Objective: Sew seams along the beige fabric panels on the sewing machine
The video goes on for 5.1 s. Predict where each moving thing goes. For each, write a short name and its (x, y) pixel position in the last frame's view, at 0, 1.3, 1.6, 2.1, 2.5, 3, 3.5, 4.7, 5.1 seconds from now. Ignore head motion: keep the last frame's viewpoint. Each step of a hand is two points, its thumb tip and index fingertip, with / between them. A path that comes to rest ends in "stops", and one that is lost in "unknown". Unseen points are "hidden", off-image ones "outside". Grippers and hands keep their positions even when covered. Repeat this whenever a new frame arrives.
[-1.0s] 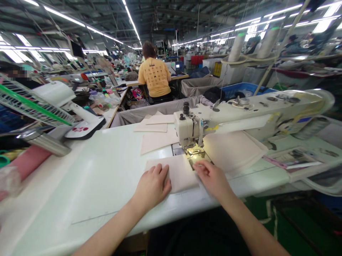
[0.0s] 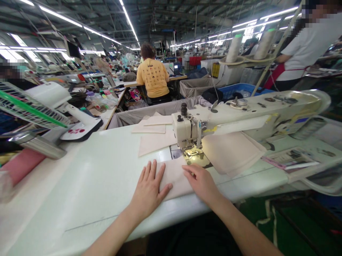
beige fabric panel: (170, 178) (167, 172) (166, 170) (165, 167) (162, 154) (160, 141) (152, 129) stops
beige fabric panel: (156, 143) (156, 143) (156, 143) (156, 143) (156, 143) (156, 143) (156, 150) (162, 181) (165, 174)
left hand: (169, 184)/(164, 165) (182, 177)/(187, 160) (182, 176)/(185, 160) (184, 191)/(193, 181) (179, 169)/(186, 164) (177, 158)/(183, 153) (174, 158)/(171, 146) (186, 191)/(185, 170) (186, 182)/(186, 161)
right hand: (186, 172)/(181, 169) (188, 171)/(182, 166) (187, 170)/(181, 165) (195, 186)/(189, 178) (187, 167)/(185, 166) (204, 156)/(205, 153) (205, 154)/(208, 155) (193, 178)/(189, 173) (191, 173)/(186, 168)

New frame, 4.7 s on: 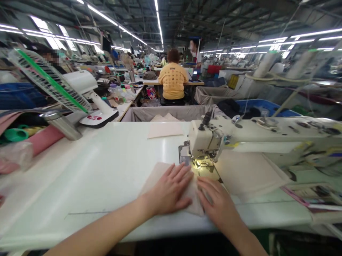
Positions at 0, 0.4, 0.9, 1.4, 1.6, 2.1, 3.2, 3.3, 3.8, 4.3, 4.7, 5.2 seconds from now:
beige fabric panel: (170, 186) (174, 180) (175, 177) (175, 176) (176, 174) (173, 154) (162, 149) (163, 146) hidden hidden hidden hidden
beige fabric panel: hidden hidden hidden hidden hidden hidden hidden hidden (247, 168) (248, 169) (230, 203) (190, 216)
left hand: (191, 202)/(192, 179) (191, 192)/(195, 169) (191, 189)/(194, 167) (190, 196)/(199, 186) (191, 204)/(203, 194) (188, 174)/(196, 169) (180, 163)/(183, 155) (173, 155)/(172, 149) (175, 155)/(176, 150) (174, 157)/(177, 154) (204, 214)/(219, 203) (158, 228)/(176, 221)
right hand: (201, 190)/(197, 184) (199, 184)/(194, 177) (198, 182)/(193, 175) (202, 193)/(196, 184) (204, 196)/(197, 187) (196, 172)/(194, 169) (198, 179)/(195, 173) (203, 177)/(200, 172) (220, 169)/(222, 170) (227, 170)/(222, 169) (198, 220)/(194, 226) (217, 241)/(199, 232)

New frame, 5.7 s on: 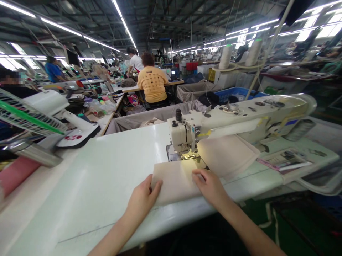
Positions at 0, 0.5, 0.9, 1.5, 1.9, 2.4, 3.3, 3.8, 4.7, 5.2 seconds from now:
beige fabric panel: (176, 180) (176, 182) (176, 181) (171, 186) (164, 179) (163, 176) (159, 159) (155, 152) (146, 151) (163, 178)
left hand: (159, 182)/(156, 188) (158, 183)/(156, 187) (158, 182)/(156, 187) (182, 186)/(185, 170) (178, 181)/(180, 165) (177, 179)/(180, 163) (176, 175)/(183, 169) (173, 163)/(180, 158) (136, 150)/(130, 137) (158, 183)/(160, 177)
right hand: (195, 176)/(192, 171) (194, 177)/(190, 175) (195, 176)/(190, 174) (193, 181)/(187, 177) (184, 177)/(179, 172) (184, 176)/(178, 170) (186, 170)/(183, 169) (186, 171)/(185, 167) (187, 175)/(186, 173) (181, 174)/(176, 173)

